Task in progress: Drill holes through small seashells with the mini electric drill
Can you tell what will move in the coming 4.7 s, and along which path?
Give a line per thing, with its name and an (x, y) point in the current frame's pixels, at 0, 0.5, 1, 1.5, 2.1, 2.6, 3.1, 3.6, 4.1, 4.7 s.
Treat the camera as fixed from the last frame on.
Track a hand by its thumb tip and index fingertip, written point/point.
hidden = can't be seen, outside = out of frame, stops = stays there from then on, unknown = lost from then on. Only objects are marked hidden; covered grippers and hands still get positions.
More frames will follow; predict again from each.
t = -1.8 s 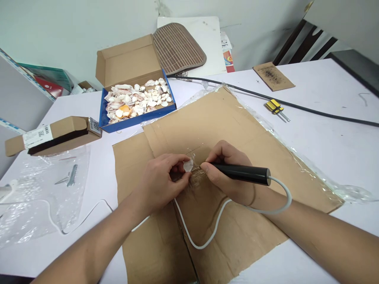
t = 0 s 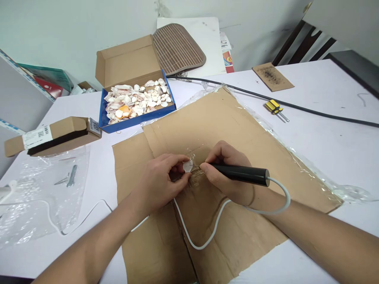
black mini electric drill with white cord: (235, 173) (251, 166) (243, 162) (245, 169) (239, 168) (237, 169) stops
right hand: (201, 164)/(212, 167) (212, 152)/(221, 155) (204, 157)/(219, 150) (211, 163)/(221, 165) (206, 164)/(217, 165) stops

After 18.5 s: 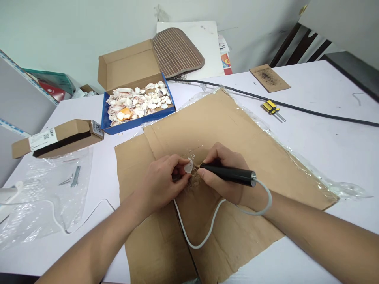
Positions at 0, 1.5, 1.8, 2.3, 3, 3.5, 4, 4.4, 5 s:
small white seashell: (189, 167) (188, 161) (184, 160) (188, 165) (189, 166) stops
black mini electric drill with white cord: (227, 174) (243, 158) (240, 159) (242, 162) (243, 165) (241, 168) (238, 168) (236, 166) (236, 166)
left hand: (186, 172)/(188, 166) (183, 164)/(187, 156) (183, 165)/(182, 155) (187, 171)/(188, 161) (185, 171)/(189, 163) (187, 172)/(189, 166) stops
right hand: (202, 169)/(211, 168) (210, 152)/(221, 148) (209, 154)/(218, 151) (211, 158)/(216, 158) (211, 161)/(218, 162) (210, 165)/(216, 167) (207, 166)/(213, 167) stops

